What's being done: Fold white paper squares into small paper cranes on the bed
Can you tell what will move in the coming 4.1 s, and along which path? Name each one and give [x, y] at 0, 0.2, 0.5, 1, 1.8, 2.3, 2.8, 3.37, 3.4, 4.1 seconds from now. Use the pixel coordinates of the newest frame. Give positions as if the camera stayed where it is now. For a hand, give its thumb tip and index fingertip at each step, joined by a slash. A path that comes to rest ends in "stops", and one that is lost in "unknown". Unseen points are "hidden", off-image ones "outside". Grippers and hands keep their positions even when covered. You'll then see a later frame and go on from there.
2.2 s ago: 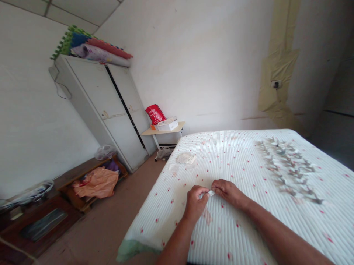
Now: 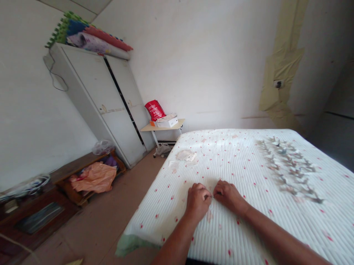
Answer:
right hand: [218, 193]/[217, 199] [219, 192]/[217, 197] [218, 192]/[217, 196] [218, 191]/[216, 195] [219, 193]/[216, 192] [219, 193]/[216, 194] [218, 195]/[215, 197] [218, 192]/[217, 194] stops

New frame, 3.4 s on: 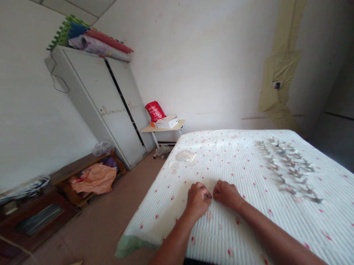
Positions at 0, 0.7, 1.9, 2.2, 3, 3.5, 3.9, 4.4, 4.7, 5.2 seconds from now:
right hand: [218, 192]/[217, 194] [219, 191]/[218, 193] [217, 194]/[217, 193] [219, 194]/[217, 194] [220, 191]/[211, 193] [217, 189]/[209, 193] [220, 189]/[208, 190] [219, 192]/[210, 193] [216, 194]/[211, 195] [212, 195]/[210, 197]

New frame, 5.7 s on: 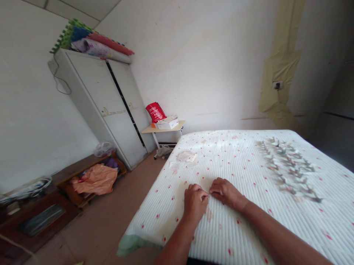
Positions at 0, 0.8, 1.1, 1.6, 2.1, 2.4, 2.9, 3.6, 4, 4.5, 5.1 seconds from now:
right hand: [211, 194]/[211, 197] [212, 194]/[212, 198] [212, 194]/[210, 197] [212, 191]/[213, 197] [211, 188]/[212, 193] stops

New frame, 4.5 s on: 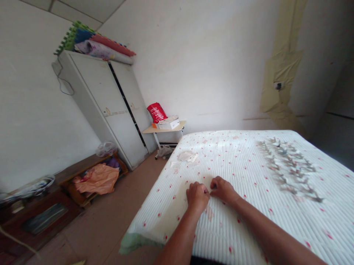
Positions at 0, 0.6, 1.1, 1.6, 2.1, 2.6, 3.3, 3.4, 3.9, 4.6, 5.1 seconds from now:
right hand: [214, 192]/[213, 190] [214, 193]/[212, 191] [214, 193]/[212, 192] [214, 189]/[212, 189] [216, 193]/[210, 193] [215, 192]/[210, 192] [213, 191]/[212, 196] [214, 193]/[212, 197] [216, 191]/[212, 196] stops

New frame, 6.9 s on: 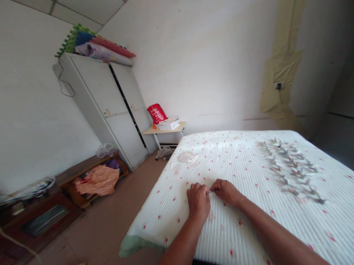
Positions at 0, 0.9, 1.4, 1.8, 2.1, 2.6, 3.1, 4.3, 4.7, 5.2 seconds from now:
left hand: [205, 195]/[208, 194] [208, 201]/[210, 196] [210, 201]/[210, 196] [210, 201]/[212, 196] [207, 199]/[211, 196] [206, 197]/[211, 198] [205, 197]/[209, 199] [204, 196]/[205, 198] stops
right hand: [219, 191]/[211, 193] [217, 187]/[205, 187] [213, 187]/[204, 189] [220, 189]/[212, 192] [220, 193]/[213, 193] [213, 194]/[213, 198] [213, 195]/[213, 199] [214, 192]/[213, 193] [215, 191]/[214, 192] [213, 194]/[214, 193]

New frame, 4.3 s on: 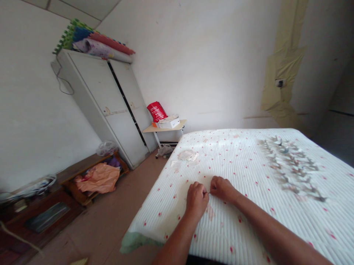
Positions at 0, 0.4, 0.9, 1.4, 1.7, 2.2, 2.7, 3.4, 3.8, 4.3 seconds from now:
small folded white paper: [209, 192] [209, 192] [208, 192] [211, 191] [209, 192] [208, 192] [209, 191] [214, 177] [218, 181] [217, 180]
left hand: [204, 194]/[205, 195] [204, 193]/[206, 193] [203, 193]/[206, 193] [203, 193]/[205, 193] [203, 193]/[205, 193] [200, 195]/[205, 193] [206, 194]/[207, 189] [213, 183]/[211, 182] [216, 187]/[215, 184] [214, 184]/[212, 183]
right hand: [214, 190]/[213, 191] [215, 189]/[214, 190] [213, 192]/[214, 190] [218, 190]/[215, 190] [215, 192]/[214, 190] [216, 191]/[214, 191] [215, 192]/[214, 190] [221, 177]/[218, 173] [220, 179]/[219, 175] [219, 183]/[217, 180]

